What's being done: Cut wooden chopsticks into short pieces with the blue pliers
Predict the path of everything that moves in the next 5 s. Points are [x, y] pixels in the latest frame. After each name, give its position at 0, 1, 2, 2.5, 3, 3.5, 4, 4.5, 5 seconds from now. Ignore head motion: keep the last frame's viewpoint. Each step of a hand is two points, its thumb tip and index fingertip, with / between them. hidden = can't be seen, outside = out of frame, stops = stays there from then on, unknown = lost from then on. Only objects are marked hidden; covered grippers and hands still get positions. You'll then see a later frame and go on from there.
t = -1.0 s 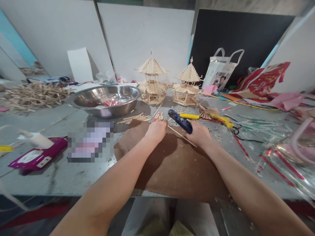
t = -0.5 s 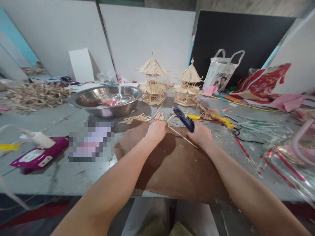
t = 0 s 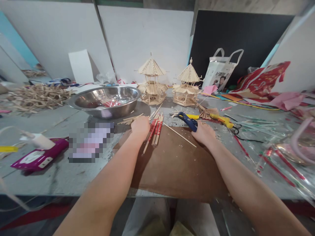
blue pliers: [188, 122] [178, 131] [177, 131] [190, 117] [192, 117] [187, 120] [184, 121] [192, 116] [186, 120]
wooden chopstick: [180, 136] hidden hidden [175, 110] [185, 119] [179, 126] [176, 120] [175, 116] [174, 112]
short chopstick piece: hidden hidden hidden [156, 108] [179, 133] [179, 136] [178, 134] [175, 131] [170, 123]
left hand: [147, 122]/[147, 124] [143, 121]/[144, 122] [141, 119]/[142, 119] [157, 112]/[156, 112] [181, 131]/[177, 132] [180, 131]/[180, 132] [178, 131]/[176, 136] [176, 131]/[174, 135] [169, 128]/[169, 131]
right hand: [193, 131]/[197, 124] [186, 139]/[184, 132] [186, 139]/[183, 131] [186, 129]/[188, 124] [182, 129]/[185, 126] [182, 132]/[183, 129] [184, 133]/[182, 128] [189, 128]/[189, 122] [190, 131]/[190, 119]

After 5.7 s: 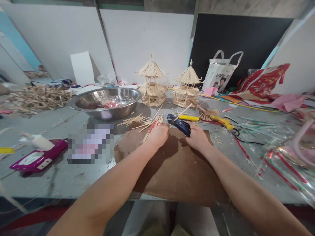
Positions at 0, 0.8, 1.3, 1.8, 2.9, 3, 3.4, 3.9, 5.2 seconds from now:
blue pliers: [180, 125] [180, 127] [182, 137] [180, 137] [196, 126] stops
wooden chopstick: [180, 114] [178, 116] [175, 128] [167, 112] [167, 112] [167, 112] [169, 112] [173, 112] [174, 133]
short chopstick piece: [170, 125] [170, 125] [165, 145] [164, 145] [167, 133] [166, 134] [166, 133] [167, 131] [172, 134]
left hand: [166, 130]/[167, 130] [166, 132]/[165, 134] [169, 144]/[168, 146] [169, 144]/[167, 146] [170, 133]/[170, 136] [170, 134]/[169, 136] [169, 134]/[168, 137] [170, 132]/[171, 133] [175, 137]/[173, 140]
right hand: [188, 137]/[186, 123] [183, 136]/[187, 132] [181, 128]/[188, 144] [180, 128]/[188, 144] [175, 114]/[175, 115] [172, 114]/[171, 113] [168, 114]/[168, 115] [173, 111]/[172, 112] [175, 132]/[173, 133]

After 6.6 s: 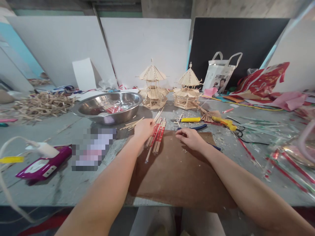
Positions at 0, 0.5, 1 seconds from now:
left hand: [155, 123]/[153, 127] [142, 126]/[141, 126] [149, 127]/[148, 130]

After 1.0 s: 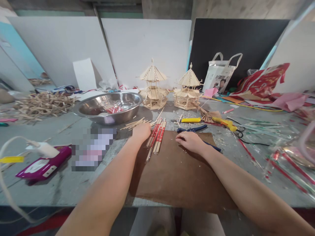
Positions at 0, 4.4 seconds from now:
wooden chopstick: [159, 117] [176, 115]

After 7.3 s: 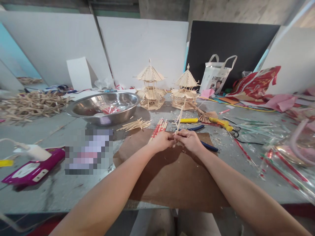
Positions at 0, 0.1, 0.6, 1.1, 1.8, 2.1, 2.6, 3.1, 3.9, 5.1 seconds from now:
blue pliers: [198, 136] [198, 136] [198, 136] [198, 136] [198, 136] [198, 136] [187, 135] [187, 132] [190, 120] [179, 129]
wooden chopstick: [180, 119] [180, 119] [180, 119] [179, 120] [179, 120] [179, 120] [169, 117] [169, 119] [172, 118] [180, 117]
short chopstick piece: [175, 138] [175, 138] [176, 137] [176, 138] [176, 136] [176, 135] [168, 133] [168, 134] [170, 134] hidden
left hand: [177, 142]/[174, 146] [178, 141]/[174, 145] [178, 141]/[176, 145] [178, 140]/[177, 145] [176, 139]/[176, 143] [176, 139]/[175, 143] [171, 132]/[169, 138] [170, 134]/[167, 139] [173, 134]/[171, 139] [164, 131]/[163, 131]
right hand: [174, 136]/[172, 139] [174, 136]/[173, 140] [175, 136]/[172, 138] [175, 136]/[173, 139] [175, 136]/[172, 137] [175, 136]/[173, 138] [191, 139]/[195, 137] [196, 137]/[194, 131] [189, 133]/[188, 127] [183, 137]/[183, 126]

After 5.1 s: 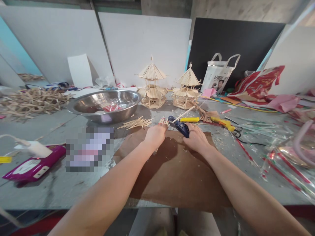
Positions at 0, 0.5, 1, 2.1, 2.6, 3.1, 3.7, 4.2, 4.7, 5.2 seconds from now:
blue pliers: [181, 128] [181, 128] [180, 129] [180, 128] [180, 129] [181, 129] [189, 144] stops
wooden chopstick: [182, 115] [185, 116] [182, 116] [182, 116] [181, 117] [182, 117] [181, 125] stops
left hand: [166, 129]/[165, 130] [167, 131]/[166, 132] [169, 131]/[166, 133] [168, 132]/[165, 135] [168, 132]/[165, 135] [169, 132]/[165, 136] [184, 139]/[185, 135] [186, 143]/[190, 135] stops
right hand: [185, 136]/[184, 125] [184, 137]/[184, 125] [184, 137]/[184, 126] [183, 137]/[187, 133] [183, 137]/[186, 135] [183, 137]/[188, 134] [182, 138]/[188, 149] [182, 142]/[188, 148] stops

